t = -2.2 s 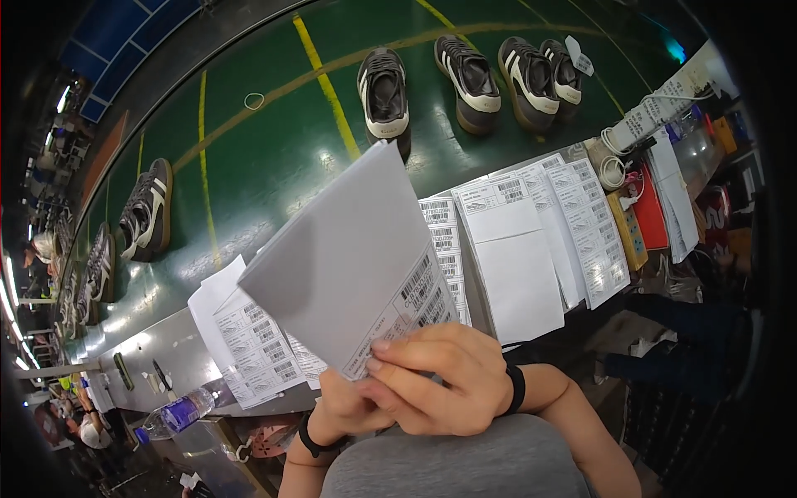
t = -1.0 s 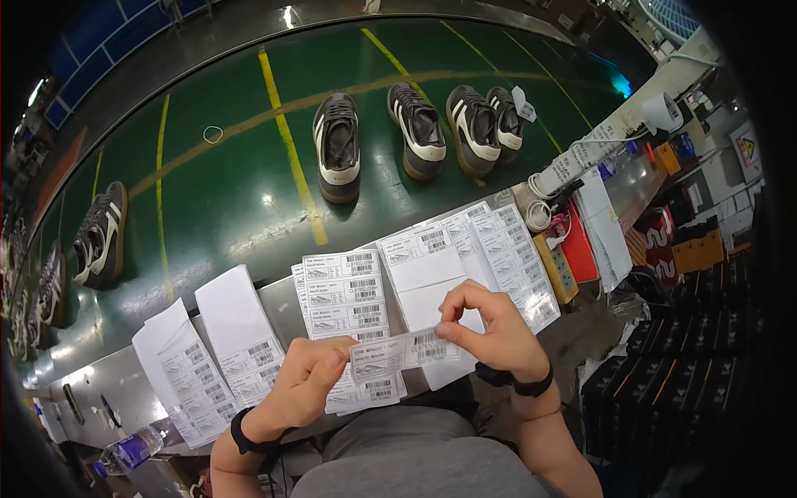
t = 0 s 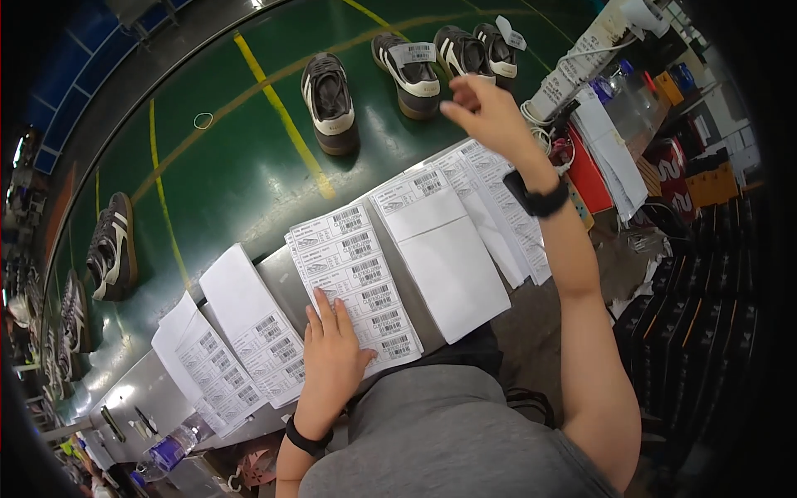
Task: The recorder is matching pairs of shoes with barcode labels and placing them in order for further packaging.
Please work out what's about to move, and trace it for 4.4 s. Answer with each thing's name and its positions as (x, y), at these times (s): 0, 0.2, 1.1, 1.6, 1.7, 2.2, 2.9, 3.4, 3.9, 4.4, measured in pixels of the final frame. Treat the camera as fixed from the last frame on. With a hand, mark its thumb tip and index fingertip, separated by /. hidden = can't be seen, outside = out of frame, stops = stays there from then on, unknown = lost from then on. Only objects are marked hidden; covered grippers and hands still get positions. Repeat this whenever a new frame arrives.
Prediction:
grey striped sneaker: (117, 247) (117, 247) (117, 247) (117, 247) (117, 247) (130, 226) (269, 122) (304, 146) (341, 199) (336, 95)
grey striped sneaker: (98, 249) (98, 249) hidden hidden hidden (105, 231) (224, 135) (243, 145) stops
left hand: (368, 355)/(336, 303) (365, 354)/(336, 301) (350, 390)/(338, 326) (120, 234)/(96, 231) (136, 246)/(115, 231) (131, 261)/(122, 268) (294, 195)/(272, 165) (341, 215)/(320, 199) (384, 288)/(345, 260) (305, 186)/(284, 147)
right hand: (445, 109)/(455, 87) (468, 258)/(472, 225) (427, 275)/(407, 225) (443, 284)/(407, 225) (452, 289)/(416, 230) (447, 287)/(417, 233) (440, 286)/(419, 236) (326, 144)/(327, 121) (321, 161)/(328, 167) (338, 91)/(338, 85)

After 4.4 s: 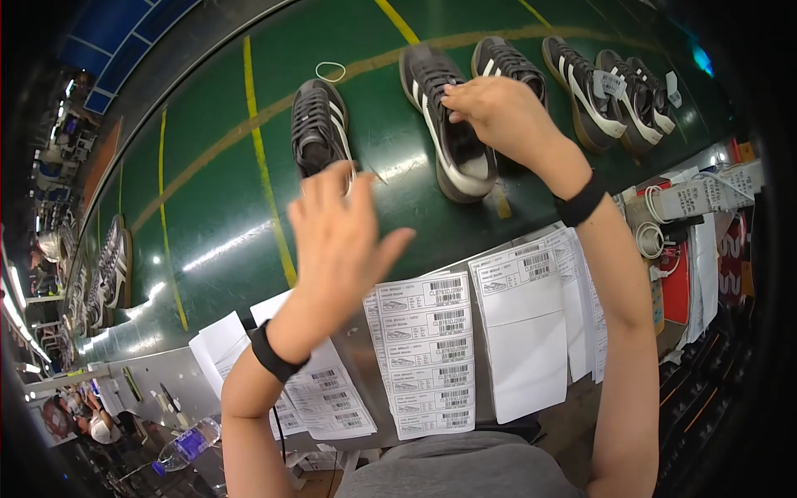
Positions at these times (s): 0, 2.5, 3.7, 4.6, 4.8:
grey striped sneaker: (448, 124) (500, 90) stops
full barcode label sheet: (426, 355) (467, 382) (440, 356) stops
left hand: (392, 237)/(372, 188) (447, 421)/(445, 395) (425, 391)/(415, 346) (427, 365)/(416, 322) (426, 362)/(414, 319)
right hand: (450, 118)/(451, 109) (532, 353)/(545, 336) (507, 86)/(536, 78) (539, 344)/(558, 320) (519, 352)/(543, 322)

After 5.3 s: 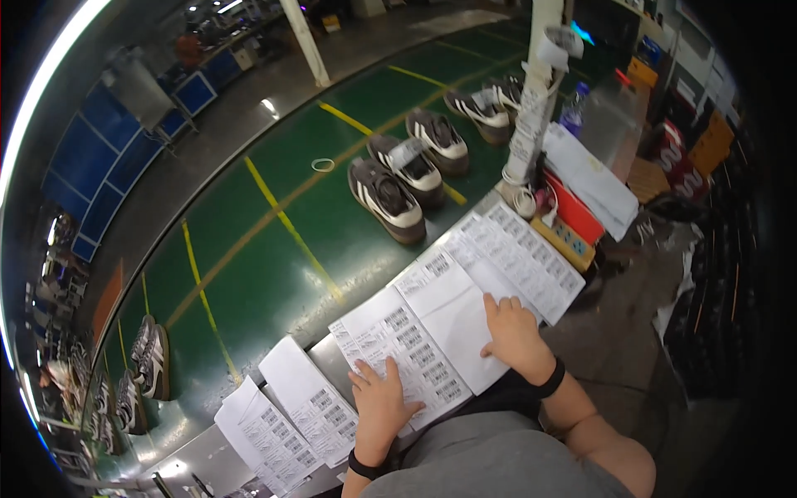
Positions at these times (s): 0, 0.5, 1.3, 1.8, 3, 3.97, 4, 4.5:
stack of mostly blank label sheets: (455, 317) (409, 352) (414, 350) (415, 349) (422, 345) (455, 319) stops
stack of barcode label sheets: (526, 261) (526, 261) (520, 268) (530, 244) (506, 257) stops
left hand: (420, 405)/(386, 360) (432, 373)/(381, 336) (427, 370)/(377, 330) (426, 371)/(380, 327) (434, 365)/(385, 325) (358, 377)/(344, 344) (338, 371)/(325, 343) (210, 364)/(201, 356)
right hand: (490, 352)/(495, 307) (484, 421)/(468, 393) (543, 334)/(563, 274) (582, 307)/(574, 263) (523, 313)/(528, 279) (522, 309)/(528, 279) (523, 309)/(527, 279) (500, 300)/(489, 283)

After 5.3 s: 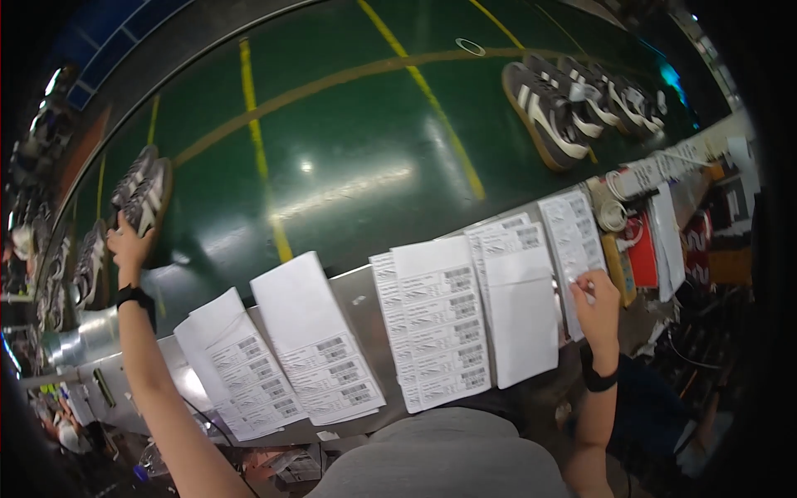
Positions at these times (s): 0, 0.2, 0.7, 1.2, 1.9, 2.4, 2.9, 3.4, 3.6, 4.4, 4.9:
grey striped sneaker: (149, 202) (143, 200) (136, 205) (171, 200) (333, 126) (456, 206) (472, 231) (468, 127) (509, 115) stops
grey striped sneaker: (132, 184) (135, 177) (135, 182) (159, 221) (262, 147) (290, 156) (290, 156) (300, 148) (297, 157) (417, 272) (438, 144)
left hand: (149, 231)/(119, 209) (154, 229)/(127, 204) (165, 242)/(124, 221) (194, 190)/(180, 197) (358, 184)/(335, 151) (467, 316)/(461, 286) (484, 346)/(479, 314) (346, 177)/(311, 149) (340, 187)/(311, 182) (415, 360)/(393, 328) (354, 374)/(300, 325)
right hand: (575, 288)/(584, 285) (565, 305)/(572, 303) (534, 318)/(539, 286) (518, 325)/(528, 293) (510, 332)/(525, 295) (471, 213)/(475, 183) (455, 195)/(451, 196) (479, 121)/(481, 120) (427, 132)/(425, 116) (401, 190)/(405, 199) (407, 197)/(398, 189)

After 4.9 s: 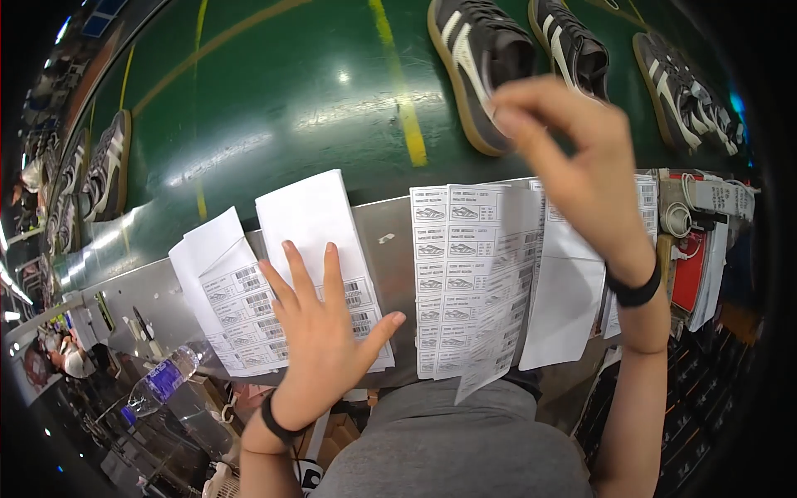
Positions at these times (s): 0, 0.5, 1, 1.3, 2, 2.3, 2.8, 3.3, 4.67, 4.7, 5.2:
half-blank barcode label sheet: (318, 255) (284, 276) (241, 284) (241, 284) (241, 284) (241, 284) (241, 284) hidden hidden hidden hidden
half-blank barcode label sheet: hidden (326, 290) (510, 315) (632, 327) (332, 287) (292, 277) stops
barcode label: hidden hidden hidden hidden (538, 176) (578, 178) (604, 214) (471, 188) (646, 82) (643, 77) (663, 82)
pair of grey striped sneakers: (107, 168) (107, 168) (107, 168) (107, 168) (107, 168) (107, 168) (126, 134) (165, 113) (252, 76) stops
left hand: (379, 318)/(326, 252) (308, 334)/(271, 259) (425, 408)/(410, 290) (500, 397)/(537, 387) (307, 304)/(303, 264) (180, 194)/(159, 180) (150, 161)/(119, 144) (187, 126)/(162, 129) (448, 322)/(448, 252) (444, 322)/(445, 251) (435, 320)/(443, 286)
right hand: (508, 120)/(497, 105) (330, 306)/(343, 293) (537, 390)/(544, 340) (525, 430)/(606, 410) (612, 158)/(601, 189) (620, 166)/(597, 148) (642, 211)/(620, 177) (514, 172)/(499, 179) (644, 82)/(663, 93) (641, 77)/(661, 87) (671, 120)/(695, 117)

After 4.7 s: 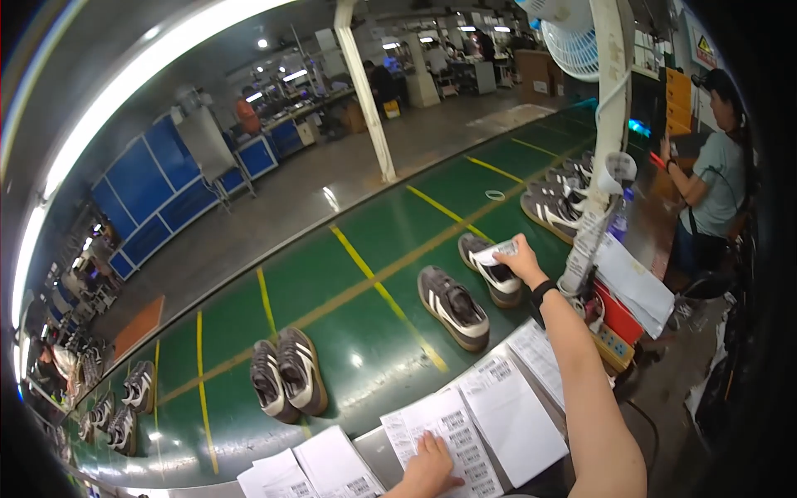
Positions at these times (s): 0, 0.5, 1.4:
left hand: (460, 483)/(434, 441) (451, 484)/(446, 462) (434, 483)/(430, 462)
right hand: (494, 255)/(512, 242) (509, 269)/(519, 246) (576, 455)/(558, 438)

